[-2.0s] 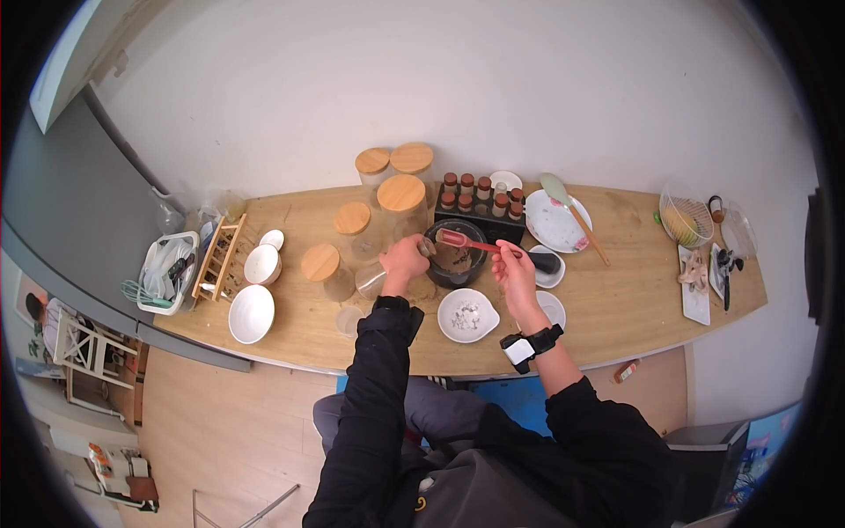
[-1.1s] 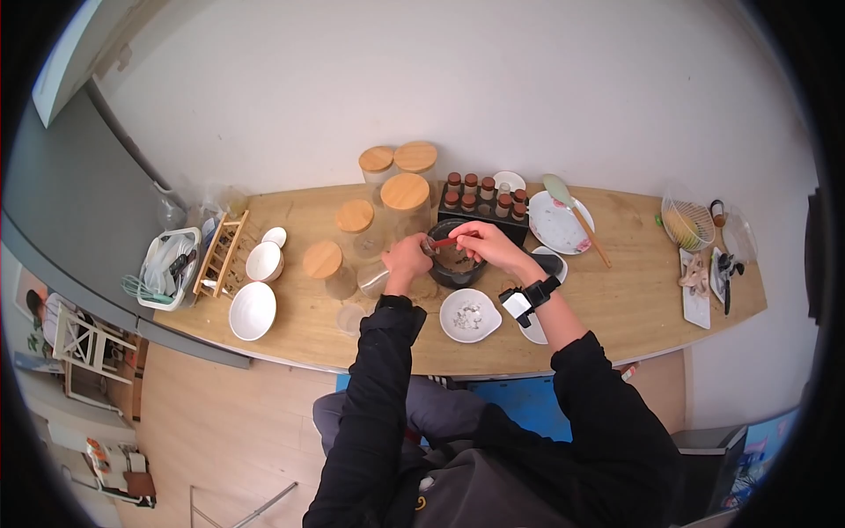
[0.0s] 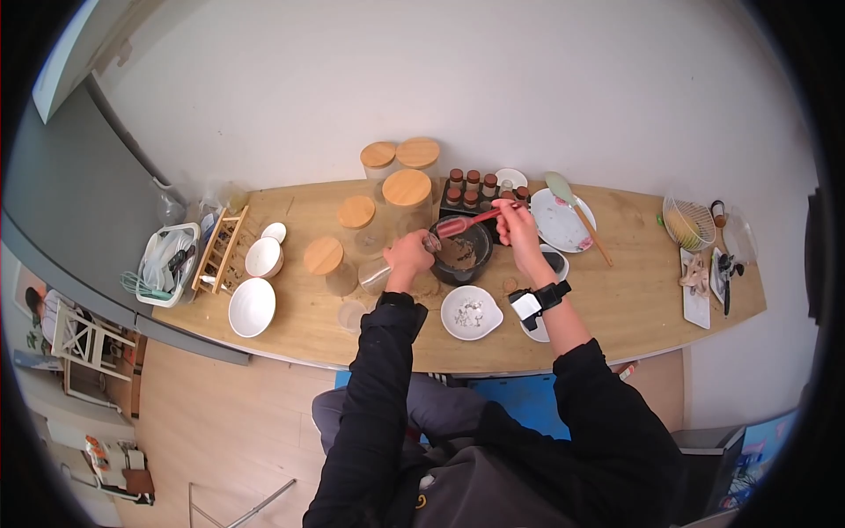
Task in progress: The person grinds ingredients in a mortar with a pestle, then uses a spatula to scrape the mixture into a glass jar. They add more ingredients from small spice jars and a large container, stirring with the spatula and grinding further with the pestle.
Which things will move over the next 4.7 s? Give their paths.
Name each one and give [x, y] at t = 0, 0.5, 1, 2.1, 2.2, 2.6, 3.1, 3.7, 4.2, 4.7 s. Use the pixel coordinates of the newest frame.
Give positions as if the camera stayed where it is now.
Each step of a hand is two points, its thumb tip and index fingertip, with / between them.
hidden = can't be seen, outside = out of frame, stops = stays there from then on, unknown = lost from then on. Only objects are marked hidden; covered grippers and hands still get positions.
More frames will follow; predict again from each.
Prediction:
small red spatula: [474, 219] [474, 231] [481, 236] [476, 246] [475, 245] [479, 237] [466, 235] [478, 240] [476, 245] [472, 230]
right hand: [501, 204]/[489, 207] [491, 217]/[485, 219] [511, 222]/[501, 226] [496, 230]/[490, 235] [499, 232]/[491, 236] [514, 232]/[504, 232] [489, 229]/[482, 225] [493, 232]/[488, 233] [506, 235]/[498, 237] [496, 228]/[491, 224]

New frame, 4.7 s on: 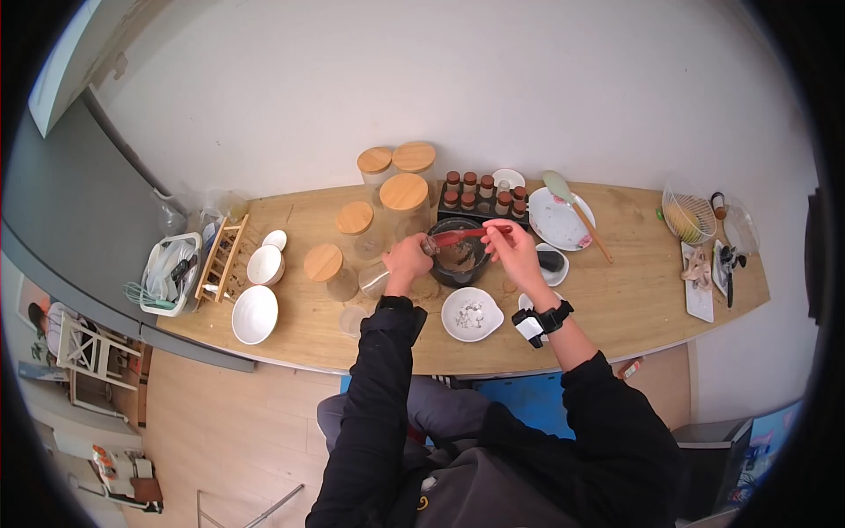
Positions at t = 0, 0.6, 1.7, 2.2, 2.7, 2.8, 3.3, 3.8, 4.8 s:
small red spatula: [469, 232] [478, 250] [476, 233] [483, 242] [485, 238] [483, 237] [477, 247] [470, 246] [473, 252]
right hand: [492, 230]/[488, 226] [496, 238]/[493, 241] [493, 238]/[491, 232] [486, 218]/[493, 224] [489, 223]/[494, 224] [484, 220]/[492, 220] [478, 229]/[485, 234] [479, 232]/[481, 237] [493, 248]/[489, 246]

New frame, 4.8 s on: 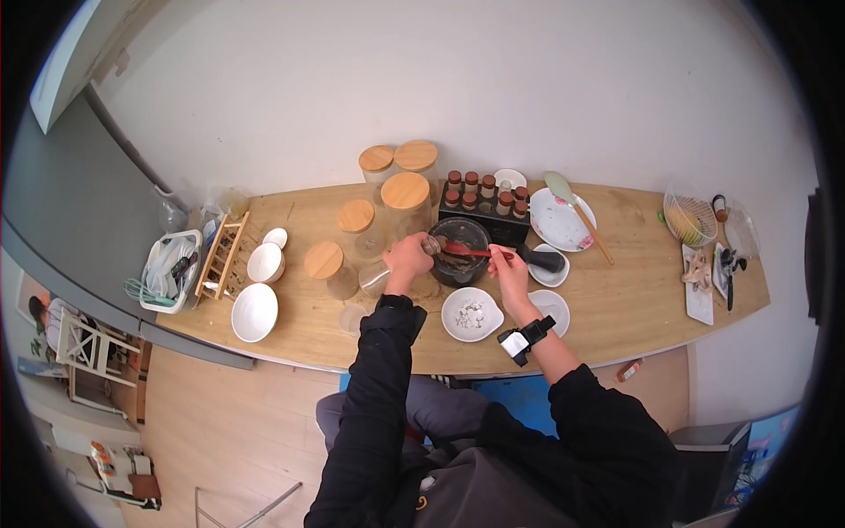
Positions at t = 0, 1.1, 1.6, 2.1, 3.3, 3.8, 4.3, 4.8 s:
small red spatula: [474, 252] [467, 248] [485, 234] [476, 247] [476, 251] [475, 246] [470, 243] [485, 238]
right hand: [494, 249]/[489, 246] [486, 257]/[482, 248] [499, 234]/[500, 229] [499, 236]/[494, 240] [497, 241]/[491, 245] [504, 243]/[498, 243] [496, 241]/[491, 236] [496, 235]/[496, 233]

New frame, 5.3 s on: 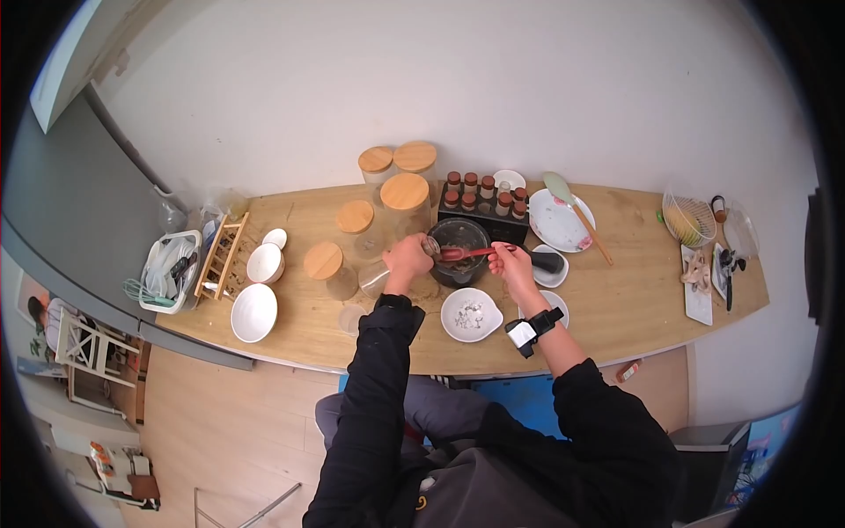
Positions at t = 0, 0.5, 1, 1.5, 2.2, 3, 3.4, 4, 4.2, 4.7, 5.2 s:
small red spatula: [474, 252] [470, 243] [480, 251] [474, 247] [481, 239] [476, 235] [473, 238] [479, 237] [481, 236] [482, 248] [472, 256]

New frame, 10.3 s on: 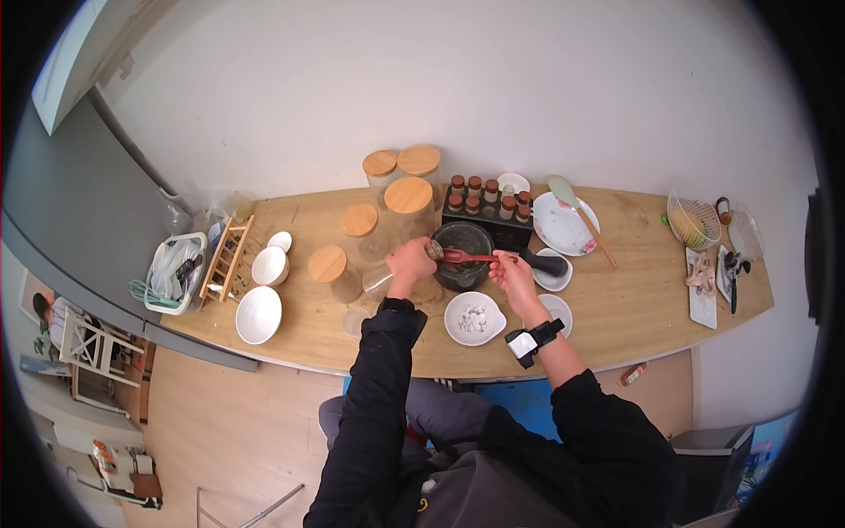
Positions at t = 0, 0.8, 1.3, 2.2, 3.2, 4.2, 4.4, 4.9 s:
small red spatula: [475, 257] [488, 241] [476, 256] [473, 250] [479, 253] [474, 256] [473, 256] [467, 262]
right hand: [502, 252]/[494, 253] [497, 246]/[497, 239] [501, 250]/[494, 252] [495, 259]/[490, 251] [486, 246]/[486, 247] [494, 267]/[491, 261] [495, 268]/[491, 262] [487, 283]/[489, 268]

